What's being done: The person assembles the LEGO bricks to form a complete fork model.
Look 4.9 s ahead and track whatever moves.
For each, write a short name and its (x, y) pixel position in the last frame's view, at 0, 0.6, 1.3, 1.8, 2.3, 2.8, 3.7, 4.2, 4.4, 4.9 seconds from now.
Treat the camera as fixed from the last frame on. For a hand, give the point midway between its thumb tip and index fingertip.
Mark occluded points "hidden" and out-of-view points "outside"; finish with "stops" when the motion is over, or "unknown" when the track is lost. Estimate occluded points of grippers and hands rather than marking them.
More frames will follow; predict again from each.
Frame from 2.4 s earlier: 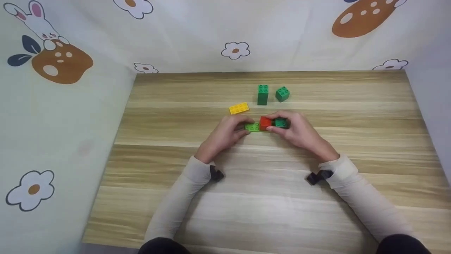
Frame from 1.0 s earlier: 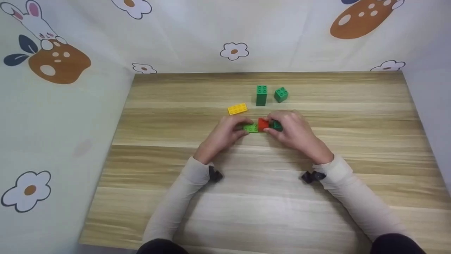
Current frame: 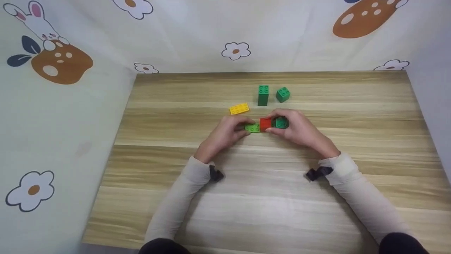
green square brick: (283, 95) (283, 95) (283, 95) (283, 95) (283, 98) (284, 99) (276, 103) (268, 108) (264, 111) (257, 116)
right hand: (263, 128) (267, 121) (284, 98) (282, 96) (282, 99) (282, 99) (274, 104) (265, 109) (261, 113) (254, 119)

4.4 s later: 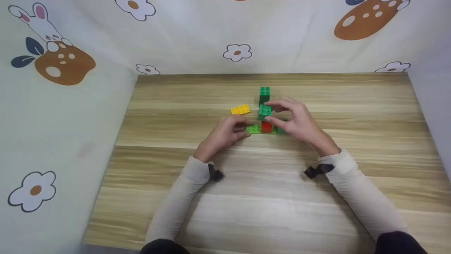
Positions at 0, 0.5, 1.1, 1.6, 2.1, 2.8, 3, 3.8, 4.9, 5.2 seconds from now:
green square brick: (265, 112) (258, 118) (254, 125) stops
right hand: (262, 114) (255, 120) (251, 127) (250, 127) (249, 127) (249, 127) (248, 127) (248, 127) (272, 127) (281, 133)

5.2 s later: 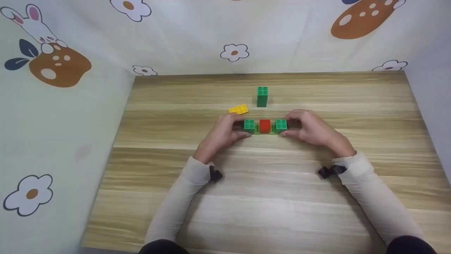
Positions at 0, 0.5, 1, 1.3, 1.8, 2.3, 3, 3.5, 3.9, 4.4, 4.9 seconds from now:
red square brick: (265, 126) (265, 126) (265, 126) (265, 126) (265, 126) (263, 125) (269, 115) (272, 110) (271, 111) (267, 116) (264, 120)
long lime green plate: (265, 133) (265, 133) (265, 133) (265, 133) (265, 133) (264, 132) (269, 123) (272, 118) (271, 119) (267, 123) (264, 127)
green square brick: (281, 126) (281, 126) (281, 126) (281, 126) (281, 126) (280, 124) (286, 115) (289, 111) (288, 111) (283, 117) (280, 120)
green square brick: (249, 126) (249, 126) (249, 126) (249, 126) (249, 126) (248, 126) (253, 115) (255, 109) (254, 110) (250, 115) (248, 119)
yellow flat plate: (238, 109) (238, 109) (238, 109) (238, 109) (238, 109) (239, 110) (242, 111) (260, 124) (263, 126) stops
left hand: (248, 133) (248, 132) (245, 129) (237, 120) (231, 115) (231, 114) (237, 114) (253, 126) (254, 124) (247, 121) (246, 125)
right hand: (279, 132) (278, 134) (278, 133) (278, 134) (277, 133) (277, 132) (282, 123) (287, 119) (286, 119) (281, 124) (278, 128)

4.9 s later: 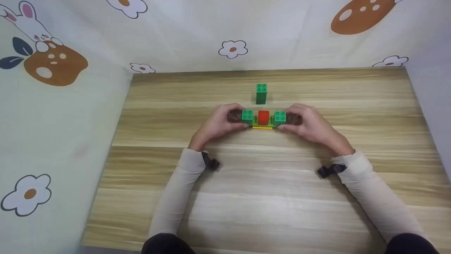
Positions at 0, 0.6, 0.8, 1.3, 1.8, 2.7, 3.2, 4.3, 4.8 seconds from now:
red square brick: (264, 117) (264, 118) (264, 118) (265, 118) (264, 118) (265, 118) (265, 118) (268, 114) (272, 109)
long lime green plate: (264, 125) (264, 126) (264, 125) (265, 125) (264, 125) (265, 125) (265, 125) (268, 122) (272, 116)
green square brick: (280, 118) (280, 119) (280, 118) (281, 118) (280, 118) (281, 117) (281, 117) (284, 113) (290, 108)
green square brick: (247, 116) (248, 118) (248, 119) (249, 119) (249, 119) (250, 119) (249, 121) (252, 116) (256, 111)
yellow flat plate: (262, 127) (262, 127) (262, 127) (262, 127) (262, 127) (262, 127) (265, 127) (268, 123) (272, 118)
left hand: (245, 123) (246, 124) (246, 125) (247, 126) (248, 127) (247, 126) (243, 111) (255, 95) (253, 100)
right hand: (277, 125) (276, 127) (277, 126) (276, 127) (277, 127) (277, 128) (278, 126) (281, 120) (287, 115)

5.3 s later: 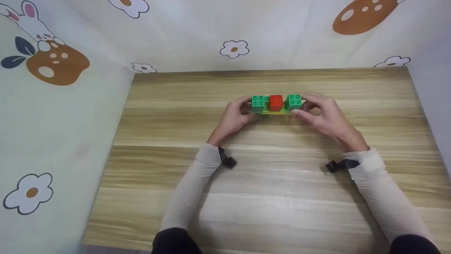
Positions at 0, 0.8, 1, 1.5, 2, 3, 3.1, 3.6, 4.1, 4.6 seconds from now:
tall green brick: (266, 108) (272, 116) stops

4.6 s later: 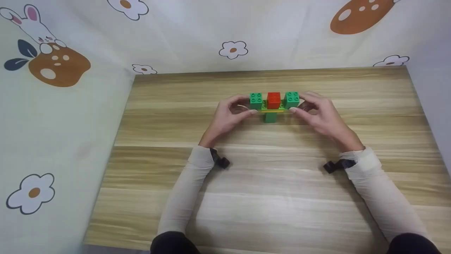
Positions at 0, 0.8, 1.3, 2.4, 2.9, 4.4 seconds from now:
tall green brick: (270, 117) (270, 117) (271, 116) (275, 123) (275, 124) (275, 128)
right hand: (288, 106) (288, 106) (289, 103) (293, 98) (292, 99) (290, 111)

